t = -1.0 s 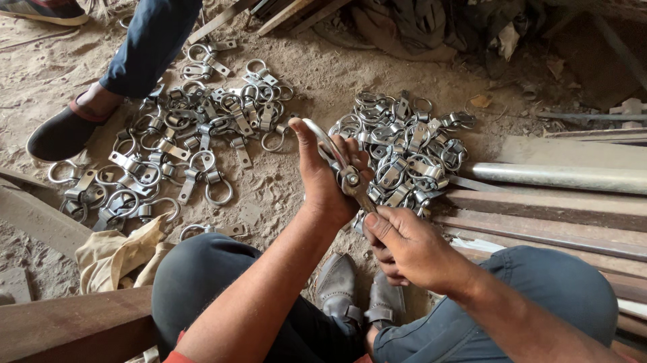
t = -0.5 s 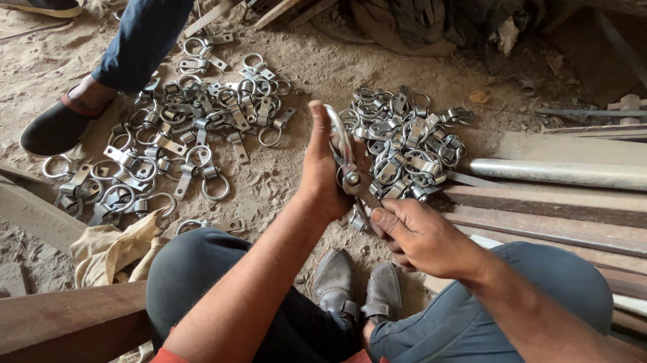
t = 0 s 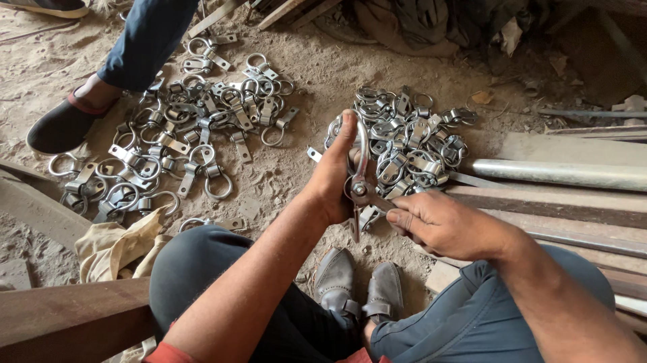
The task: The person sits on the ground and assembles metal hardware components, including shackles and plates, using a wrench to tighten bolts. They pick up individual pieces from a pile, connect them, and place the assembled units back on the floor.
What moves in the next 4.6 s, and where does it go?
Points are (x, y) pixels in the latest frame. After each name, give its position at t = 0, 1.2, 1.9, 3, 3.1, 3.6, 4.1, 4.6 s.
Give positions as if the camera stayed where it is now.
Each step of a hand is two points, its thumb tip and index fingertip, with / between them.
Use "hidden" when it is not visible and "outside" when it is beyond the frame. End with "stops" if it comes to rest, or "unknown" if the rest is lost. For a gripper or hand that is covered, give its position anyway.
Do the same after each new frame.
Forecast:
metal shackle and plate assembly: (359, 166) (320, 149) (343, 156) (318, 150) (318, 150) (328, 146) (338, 154) (359, 173)
steel wrench: (383, 205) (349, 191) (365, 198) (378, 184) (357, 196) (354, 192) (360, 198) (377, 208)
left hand: (346, 112)/(355, 167) (275, 128)/(330, 146) (319, 104)/(340, 148) (274, 113)/(318, 140) (268, 121)/(318, 143) (283, 112)/(325, 146) (311, 103)/(339, 139) (356, 125)/(357, 172)
right hand: (388, 216)/(405, 234) (358, 201)/(350, 226) (370, 209)/(376, 234) (389, 192)/(395, 227) (365, 206)/(369, 237) (361, 201)/(363, 229) (365, 208)/(375, 234) (384, 219)/(395, 232)

